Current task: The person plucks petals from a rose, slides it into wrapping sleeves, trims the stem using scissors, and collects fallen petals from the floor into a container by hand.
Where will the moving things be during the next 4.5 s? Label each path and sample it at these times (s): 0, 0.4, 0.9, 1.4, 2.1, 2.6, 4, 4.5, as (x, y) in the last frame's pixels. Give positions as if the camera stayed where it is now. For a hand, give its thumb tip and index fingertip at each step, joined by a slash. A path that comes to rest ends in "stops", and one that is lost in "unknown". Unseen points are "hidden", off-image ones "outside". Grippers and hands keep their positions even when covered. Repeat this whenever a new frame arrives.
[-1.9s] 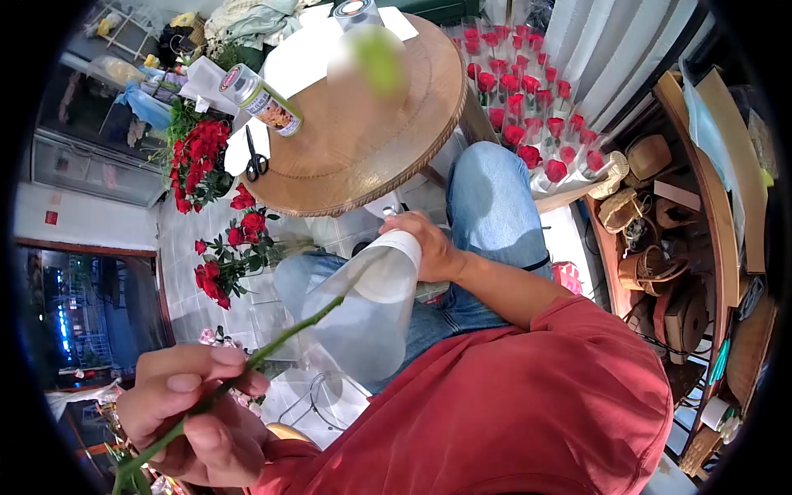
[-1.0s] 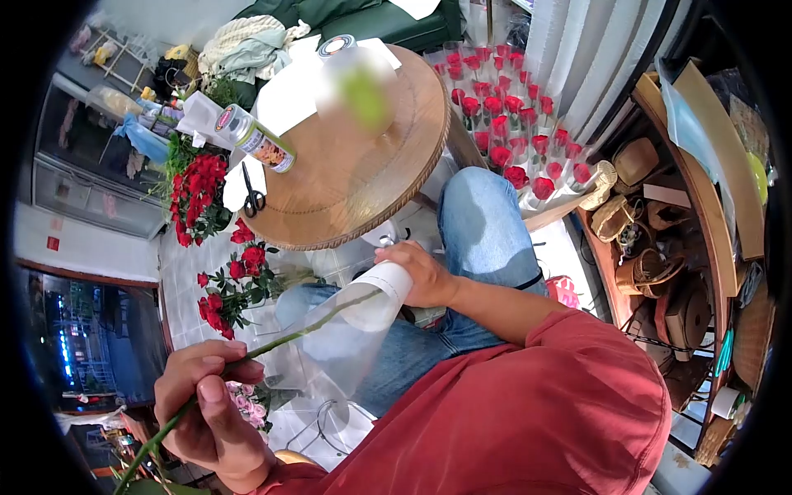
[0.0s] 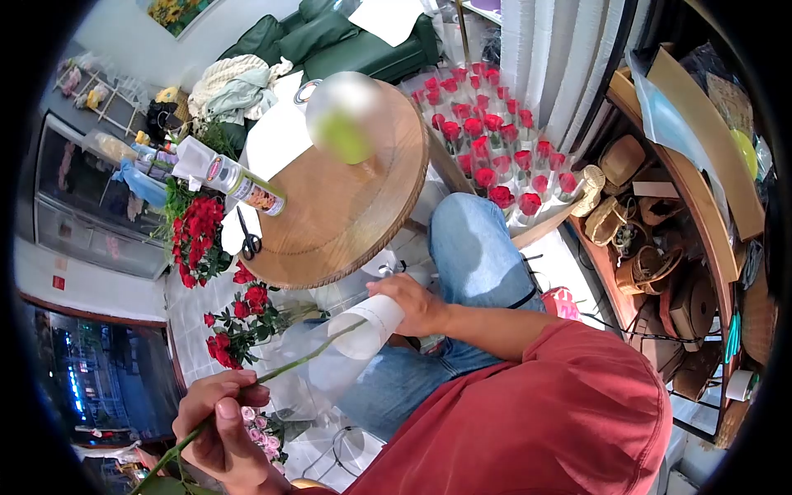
long-stemmed red rose: (254, 384) (232, 372) (241, 373) (270, 366) (197, 400) (82, 301) (381, 318) (385, 310)
white and clear wrapping sleeve with black ribbon: (353, 334) (344, 333) (347, 334) (349, 332) (284, 374) (161, 335) (281, 210) (319, 216)
left hand: (225, 402)/(231, 387) (243, 380)/(230, 364) (285, 377)/(257, 363) (284, 385)/(260, 373) (142, 411)/(148, 364) unknown
right hand: (385, 321)/(372, 286) (383, 328)/(371, 289) (383, 331)/(371, 291) (386, 331)/(372, 290) (332, 365)/(303, 316) (244, 353)/(209, 290) (255, 217)/(283, 164) (289, 204)/(324, 166)

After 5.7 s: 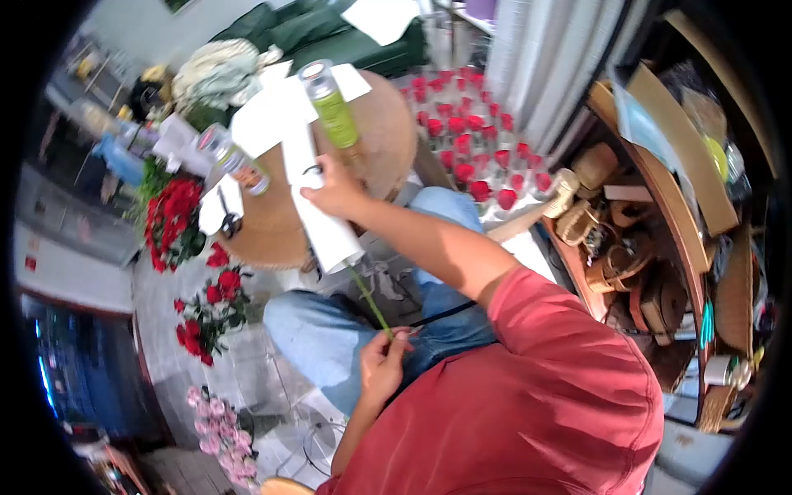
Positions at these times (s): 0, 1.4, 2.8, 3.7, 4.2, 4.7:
left hand: (403, 334)/(410, 331) (309, 337)/(304, 311) (315, 335)/(307, 308) unknown
right hand: (303, 191)/(322, 161) (386, 78)/(410, 72) (384, 88)/(419, 88) (400, 84)/(434, 90) (392, 91)/(418, 105) (394, 91)/(418, 107)

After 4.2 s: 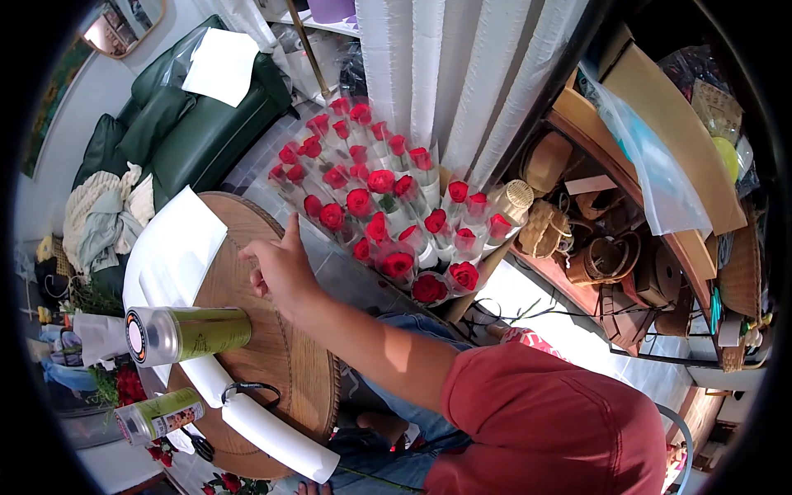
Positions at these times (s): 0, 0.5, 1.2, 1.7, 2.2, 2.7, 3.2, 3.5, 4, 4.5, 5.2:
right hand: (249, 248)/(296, 221) (251, 249)/(298, 225) (252, 247)/(301, 219) (271, 234)/(323, 218) (296, 208)/(348, 192) (313, 212)/(364, 204) (337, 267)/(367, 243) (370, 309)/(394, 263) (421, 257)/(436, 219) (504, 190)/(490, 192) (493, 305)/(468, 294)

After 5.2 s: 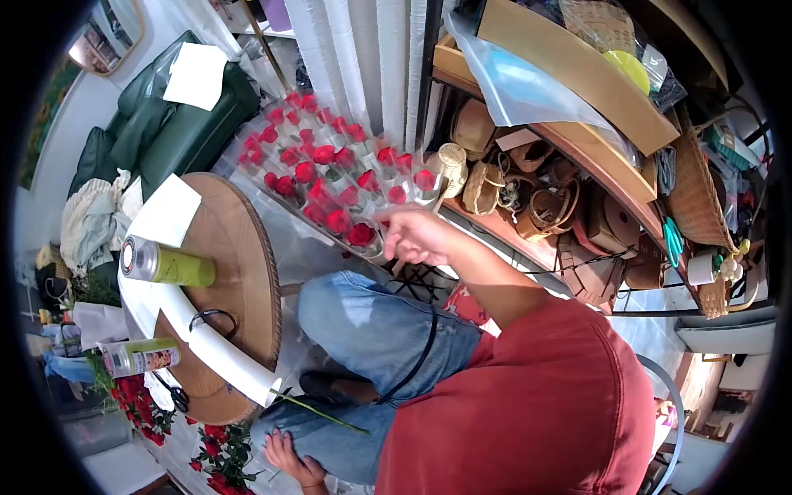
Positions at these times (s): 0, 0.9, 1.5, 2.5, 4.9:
left hand: (307, 454)/(286, 435) (304, 464)/(285, 448) (312, 450)/(300, 446) (419, 421)/(416, 417) unknown

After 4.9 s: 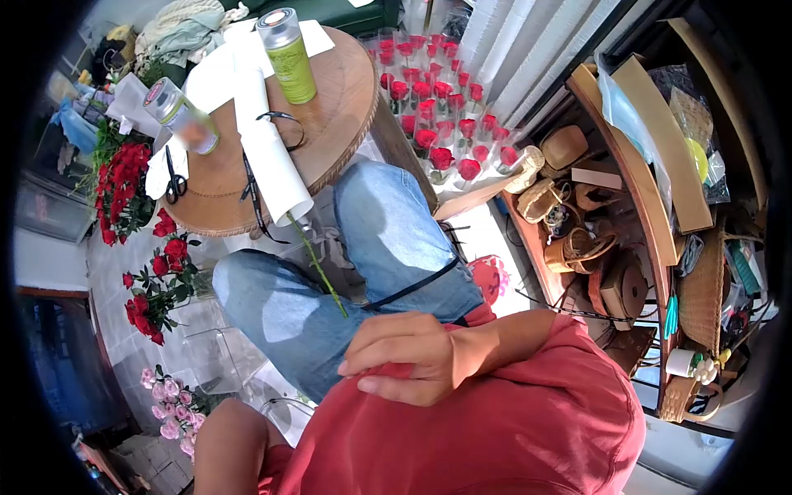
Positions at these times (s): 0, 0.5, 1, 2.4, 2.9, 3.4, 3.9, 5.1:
teal-handled scissors: (671, 314) (671, 314) (671, 314) (671, 314) (671, 314) (671, 314) (674, 303) (323, 340)

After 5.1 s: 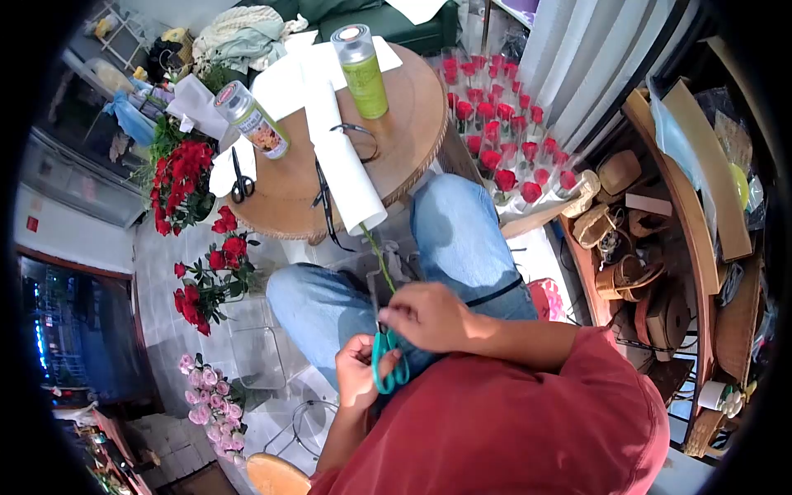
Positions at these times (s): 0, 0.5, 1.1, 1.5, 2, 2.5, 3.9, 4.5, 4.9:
long-stemmed red rose: (380, 257) (389, 256) (406, 262) (406, 262) (407, 261) (410, 265) hidden hidden hidden
white and clear wrapping sleeve with black ribbon: (334, 151) (352, 150) (357, 157) (359, 157) (345, 162) stops
teal-handled scissors: (384, 346) (379, 333) (389, 301) (393, 297) (397, 301) (401, 301) (482, 300) (638, 282) (719, 262)
left hand: (395, 353)/(385, 347) (397, 353)/(375, 335) (403, 318)/(384, 313) (408, 313)/(388, 311) (411, 315)/(392, 316) (410, 318)/(390, 314) (454, 342)/(443, 313) (405, 320)/(394, 291) (375, 284)/(364, 276)
right hand: (388, 314)/(396, 300) (396, 283)/(393, 279) (414, 292)/(410, 285) (416, 289)/(411, 284) (419, 292)/(413, 285) (429, 303)/(424, 297) (462, 344)/(468, 268) (718, 254)/(719, 260) (527, 249)/(526, 240)

